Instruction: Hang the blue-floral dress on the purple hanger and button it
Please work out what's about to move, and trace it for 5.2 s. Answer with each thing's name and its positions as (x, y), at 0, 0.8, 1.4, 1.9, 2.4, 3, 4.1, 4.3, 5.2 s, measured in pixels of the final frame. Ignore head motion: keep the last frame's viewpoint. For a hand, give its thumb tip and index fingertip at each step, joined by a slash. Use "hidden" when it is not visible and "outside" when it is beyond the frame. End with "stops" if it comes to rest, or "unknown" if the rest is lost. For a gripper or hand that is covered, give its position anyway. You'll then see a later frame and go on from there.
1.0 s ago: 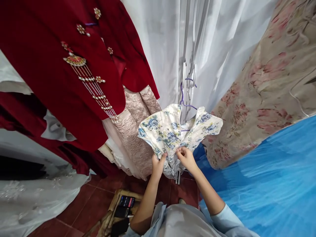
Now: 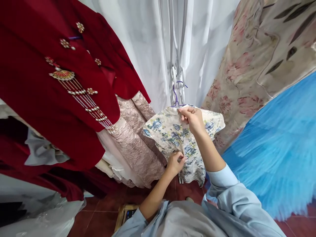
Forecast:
white dress with blue flowers: (183, 138) (179, 136) (178, 143) (179, 141) (183, 142) (188, 174) (181, 140) (178, 139) (163, 138)
left hand: (185, 157)/(183, 160) (150, 105)/(151, 106) (144, 140)/(144, 141) (146, 144)/(146, 145) (147, 154)/(148, 152) (193, 155)/(192, 149) (146, 143)/(146, 142) (143, 133)/(143, 130) (140, 112)/(139, 115)
right hand: (179, 109)/(180, 114) (179, 136)/(181, 140) (176, 148)/(177, 151) (183, 150)/(185, 153) (186, 157)/(188, 161) (191, 157)/(190, 163) (196, 114)/(206, 120) (194, 115)/(203, 121) (185, 110)/(194, 118)

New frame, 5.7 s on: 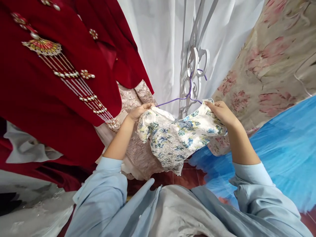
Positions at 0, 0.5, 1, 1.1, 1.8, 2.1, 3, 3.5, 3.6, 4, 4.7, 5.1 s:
white dress with blue flowers: (177, 136) (177, 133) (181, 130) (180, 131) (182, 131) (191, 135) (218, 177) (185, 146) (183, 146) (176, 134) (183, 134) (187, 132)
purple wire hanger: (187, 100) (187, 100) (187, 100) (187, 100) (187, 100) (187, 100) hidden hidden hidden (195, 101) stops
right hand: (202, 104)/(214, 113) (200, 100)/(213, 108) (203, 101)/(217, 107) (203, 101)/(215, 108) (202, 102)/(216, 110) (211, 105)/(221, 112) (232, 159)/(215, 156) (208, 153)/(201, 150) (207, 151)/(200, 150) (185, 144)/(184, 142) (186, 151)/(190, 157) (193, 130)/(191, 137)

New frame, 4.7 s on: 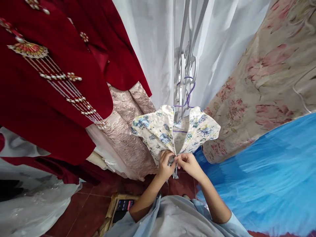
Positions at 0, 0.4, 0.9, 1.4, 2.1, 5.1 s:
white dress with blue flowers: (174, 140) (177, 138) (186, 140) (184, 143) (178, 140) hidden
left hand: (175, 159)/(176, 157) (178, 159)/(178, 162) (185, 155)/(184, 152) (186, 121)/(185, 123) (130, 114)/(136, 117) unknown
right hand: (174, 158)/(178, 165) (181, 138)/(180, 145) (189, 119)/(187, 125) (186, 125)/(185, 131) (165, 147)/(167, 153) unknown

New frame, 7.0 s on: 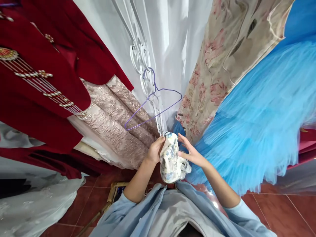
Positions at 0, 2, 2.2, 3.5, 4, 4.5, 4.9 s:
white dress with blue flowers: (171, 158) hidden (129, 140) (180, 133) (142, 129) (135, 131) (136, 130)
right hand: (176, 154)/(176, 135) (146, 128)/(142, 126) (141, 133)/(137, 141) (193, 110)/(192, 110) (162, 115)/(164, 118) (161, 119)/(160, 122) (160, 122)/(163, 126)

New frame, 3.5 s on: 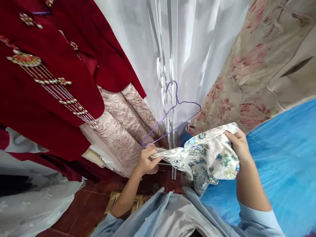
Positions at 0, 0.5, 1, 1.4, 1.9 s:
white dress with blue flowers: (202, 157) (157, 146) (151, 149) (152, 149) (174, 153)
left hand: (163, 157)/(158, 159) (125, 132)/(121, 137) (115, 149)/(112, 150) (136, 120)/(130, 122) (153, 121)/(156, 120)
right hand: (218, 130)/(216, 130) (179, 130)/(180, 133) (177, 135)/(176, 137) (177, 139)/(180, 144) (210, 135)/(206, 131)

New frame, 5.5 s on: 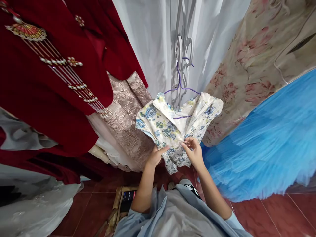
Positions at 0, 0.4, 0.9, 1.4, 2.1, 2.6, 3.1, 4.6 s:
right hand: (182, 143)/(185, 142) (176, 144)/(178, 148) (181, 140)/(185, 146) (182, 103)/(184, 109) (182, 107)/(184, 114) (174, 126)/(179, 131) (174, 137)/(177, 125) (195, 101)/(196, 103)

